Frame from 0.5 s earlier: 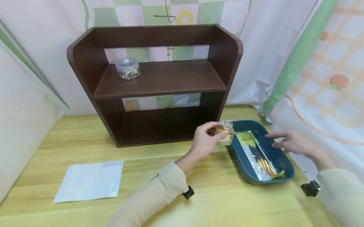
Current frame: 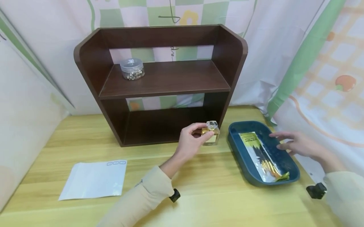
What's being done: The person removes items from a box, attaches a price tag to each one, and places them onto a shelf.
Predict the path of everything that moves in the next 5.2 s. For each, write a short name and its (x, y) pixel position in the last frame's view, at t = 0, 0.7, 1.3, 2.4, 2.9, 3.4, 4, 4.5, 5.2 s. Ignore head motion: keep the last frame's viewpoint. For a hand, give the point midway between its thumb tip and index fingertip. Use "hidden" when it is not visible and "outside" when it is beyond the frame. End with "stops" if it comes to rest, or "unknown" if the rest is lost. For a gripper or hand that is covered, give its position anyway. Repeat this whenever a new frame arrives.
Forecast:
glass perfume bottle: (210, 133) (188, 141) (176, 154) (166, 158) stops
white label sheet: (96, 180) (96, 180) (96, 180) (96, 180) (96, 180) (93, 180) (97, 171) (95, 175) (93, 175)
small price tag sticker: (110, 163) (110, 163) (110, 163) (110, 163) (110, 163) (110, 163) (100, 153) (99, 152) hidden
left hand: (219, 130) (198, 138) (186, 151) (151, 161) (110, 168) (106, 171) (102, 161) stops
right hand: (281, 142) (281, 142) (281, 142) (274, 135) (220, 126) (163, 128) (124, 148) (109, 147) (107, 157)

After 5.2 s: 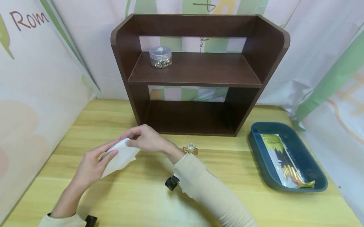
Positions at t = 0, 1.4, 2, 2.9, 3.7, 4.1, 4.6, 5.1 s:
white label sheet: (120, 157) (123, 156) (122, 155) (126, 157) (129, 162) (129, 163) (125, 162) (113, 152)
left hand: (126, 146) (127, 147) (124, 146) (131, 147) (128, 147) (127, 147) (125, 146) (112, 139)
right hand: (131, 142) (133, 143) (134, 142) (134, 142) (132, 141) (132, 141) (133, 144) (139, 143)

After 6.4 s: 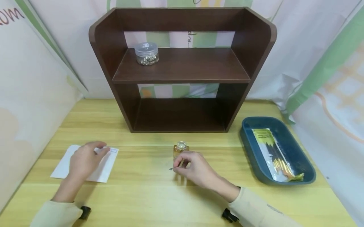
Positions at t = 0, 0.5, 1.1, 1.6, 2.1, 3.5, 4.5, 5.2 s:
small price tag sticker: (172, 168) (179, 159) (183, 157) (184, 156) (186, 154) stops
left hand: (115, 146) (155, 147) (183, 149) (185, 151) stops
right hand: (182, 170) (191, 164) (195, 160) (195, 156) (196, 154) (233, 131) (288, 46) (275, 39)

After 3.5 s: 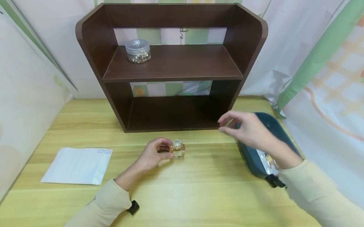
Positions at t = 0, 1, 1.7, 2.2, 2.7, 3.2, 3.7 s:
glass perfume bottle: (177, 149) (177, 149) (178, 151) (183, 140) (193, 112) (203, 75) (202, 54)
small price tag sticker: (182, 152) (182, 152) (183, 153) (188, 142) (199, 112) (210, 74) (210, 48)
left hand: (181, 151) (181, 151) (182, 151) (187, 140) (196, 109) (206, 72) (206, 50)
right hand: (227, 128) (279, 42) (267, 36) stops

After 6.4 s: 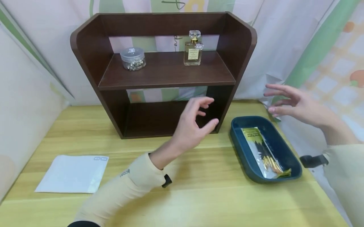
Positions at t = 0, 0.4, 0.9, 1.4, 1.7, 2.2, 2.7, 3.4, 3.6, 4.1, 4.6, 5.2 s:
packet of paintbrushes: (262, 153) (262, 153) (262, 153) (262, 153) (264, 154) (267, 152) (269, 151) (269, 150) (268, 150) (268, 148) (265, 146) (248, 154)
left hand: (223, 110) (245, 132) (268, 140) (271, 142) (270, 144) unknown
right hand: (276, 100) (288, 126) (288, 133) stops

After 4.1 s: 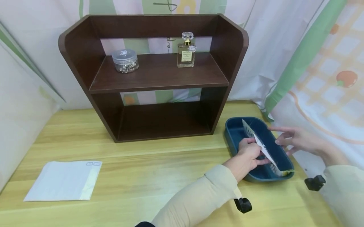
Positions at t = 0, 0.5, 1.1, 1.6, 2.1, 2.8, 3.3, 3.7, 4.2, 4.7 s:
packet of paintbrushes: (262, 148) (259, 146) (243, 155) (205, 160) (178, 170) (165, 176) (161, 178) stops
left hand: (267, 143) (262, 140) (246, 145) (212, 151) (184, 158) (167, 165) (149, 171) (106, 168) (90, 170) (93, 169)
right hand: (280, 134) (279, 135) (279, 134) (278, 134) (277, 131) (274, 131) (272, 128) (236, 125) (173, 139) (142, 145)

